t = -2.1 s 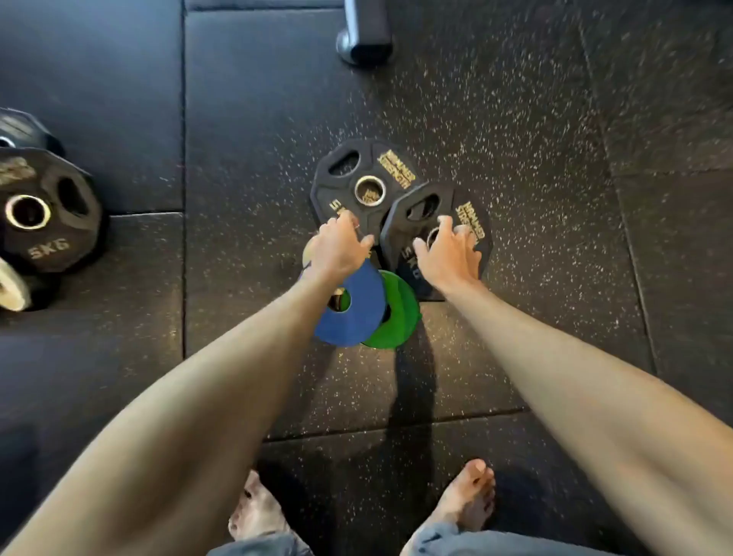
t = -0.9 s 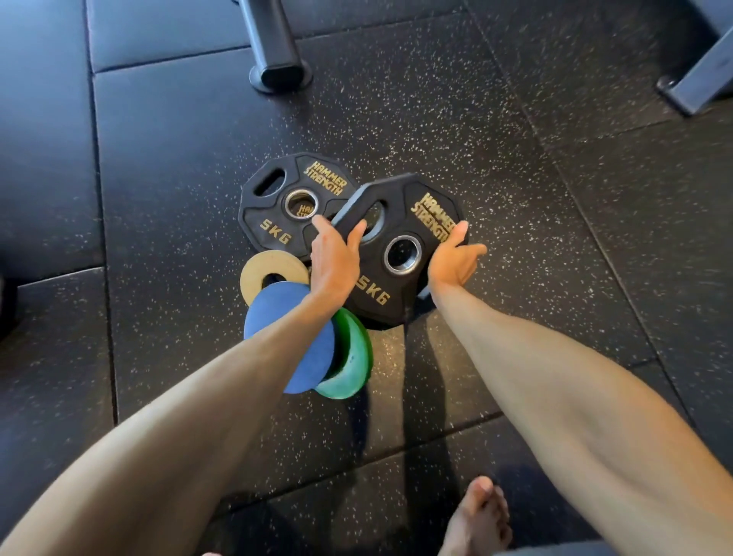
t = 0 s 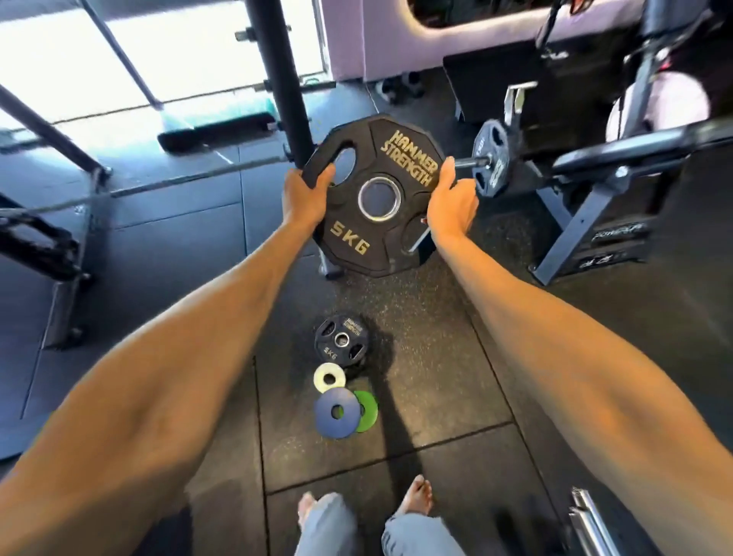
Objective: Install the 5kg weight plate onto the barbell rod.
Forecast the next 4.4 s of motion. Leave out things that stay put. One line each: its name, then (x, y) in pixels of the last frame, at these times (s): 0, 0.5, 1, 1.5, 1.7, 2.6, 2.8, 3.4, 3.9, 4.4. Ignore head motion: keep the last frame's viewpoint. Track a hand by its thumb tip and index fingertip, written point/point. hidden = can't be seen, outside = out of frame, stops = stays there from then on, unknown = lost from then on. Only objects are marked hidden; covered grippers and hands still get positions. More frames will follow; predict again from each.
black 5kg weight plate: (379, 197) (406, 105) (425, 43) outside outside outside outside outside outside outside
left hand: (333, 157)/(317, 172) (359, 81)/(346, 99) (392, 20)/(380, 41) outside outside outside outside outside outside outside
right hand: (459, 152)/(451, 180) (469, 40)/(465, 83) outside/(475, 12) outside outside outside outside outside outside outside

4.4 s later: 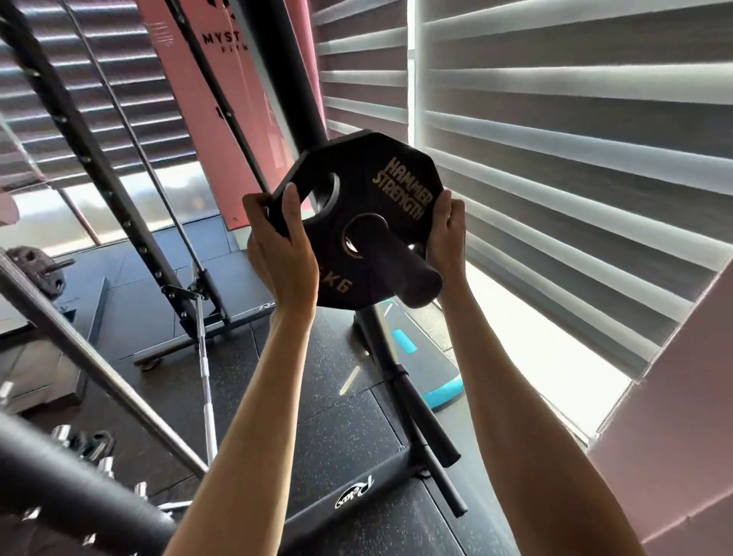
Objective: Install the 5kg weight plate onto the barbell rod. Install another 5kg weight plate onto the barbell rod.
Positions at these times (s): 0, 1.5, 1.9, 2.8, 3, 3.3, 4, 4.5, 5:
left hand: (284, 191)/(279, 211) outside outside outside outside outside outside outside outside
right hand: (440, 196)/(430, 207) outside outside outside outside outside outside outside outside

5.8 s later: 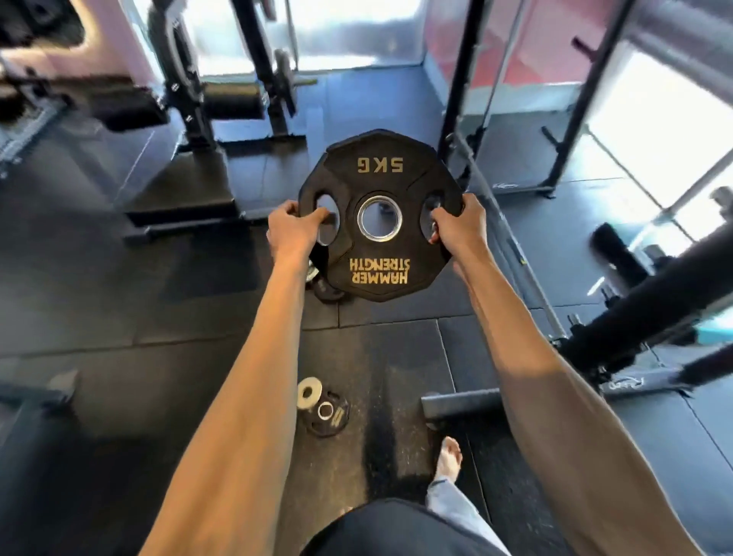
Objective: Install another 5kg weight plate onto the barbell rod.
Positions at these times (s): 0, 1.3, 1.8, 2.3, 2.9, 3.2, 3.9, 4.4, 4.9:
black 5kg weight plate: (379, 217) outside outside hidden outside outside outside outside outside
left hand: (329, 205)/(320, 214) outside outside outside outside outside outside outside outside

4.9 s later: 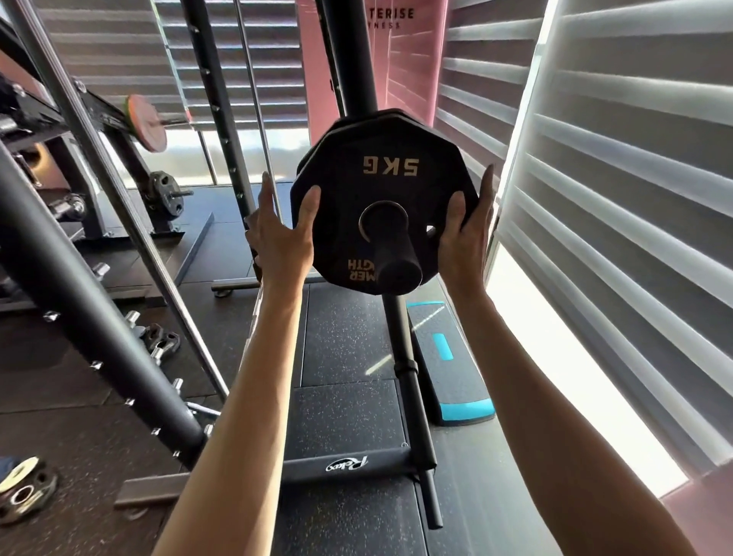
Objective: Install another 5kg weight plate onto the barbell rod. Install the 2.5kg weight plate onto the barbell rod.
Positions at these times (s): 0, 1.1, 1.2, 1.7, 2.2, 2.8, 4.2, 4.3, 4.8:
black 5kg weight plate: (384, 212) (325, 234) stops
black 2.5kg weight plate: (25, 494) (25, 494) (25, 494) (25, 494) (25, 494) (25, 494) (20, 493) (23, 495) (10, 497)
left hand: (314, 189)/(268, 176) outside outside outside outside outside outside outside outside
right hand: (459, 195)/(489, 174) (234, 547)/outside outside outside outside outside (43, 469)/(52, 465) (44, 471)/(54, 466) (33, 474)/(41, 468)

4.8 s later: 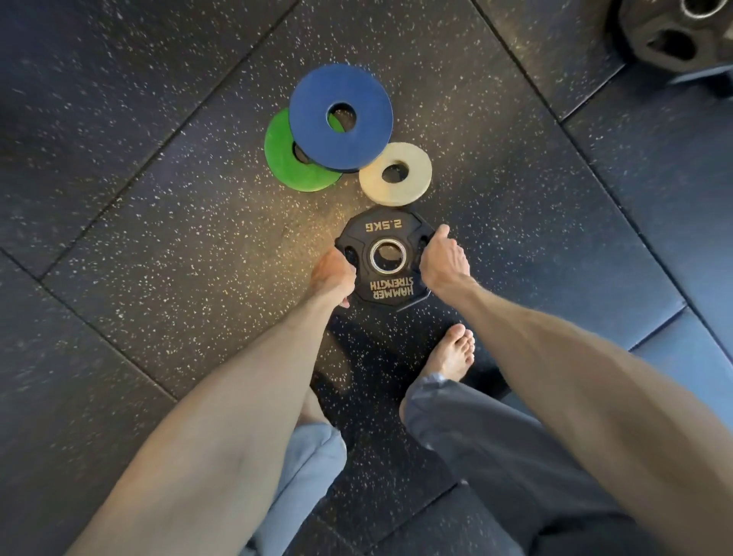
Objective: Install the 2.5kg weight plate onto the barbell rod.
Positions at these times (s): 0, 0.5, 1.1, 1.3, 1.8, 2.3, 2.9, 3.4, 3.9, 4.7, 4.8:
black 2.5kg weight plate: (387, 257) (508, 270) hidden hidden hidden hidden hidden hidden hidden hidden hidden
left hand: (345, 265)/(343, 269) (405, 231)/(354, 215) unknown
right hand: (435, 251)/(442, 237) (686, 281)/(700, 283) unknown

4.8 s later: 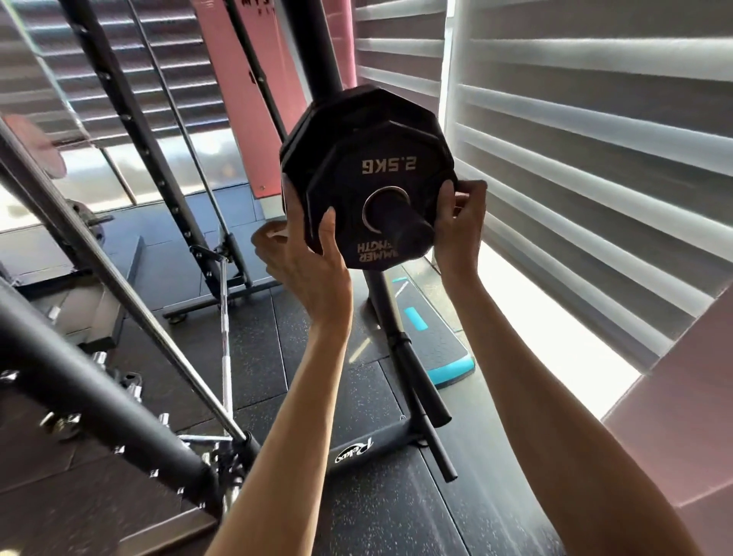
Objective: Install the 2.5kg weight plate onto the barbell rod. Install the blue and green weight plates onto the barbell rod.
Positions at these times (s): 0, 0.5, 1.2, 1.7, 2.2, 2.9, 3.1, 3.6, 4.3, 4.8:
left hand: (327, 209)/(279, 187) (299, 258)/(275, 257) outside outside outside outside outside outside outside outside
right hand: (447, 182)/(452, 193) (412, 257)/(409, 272) outside outside outside outside outside outside outside outside

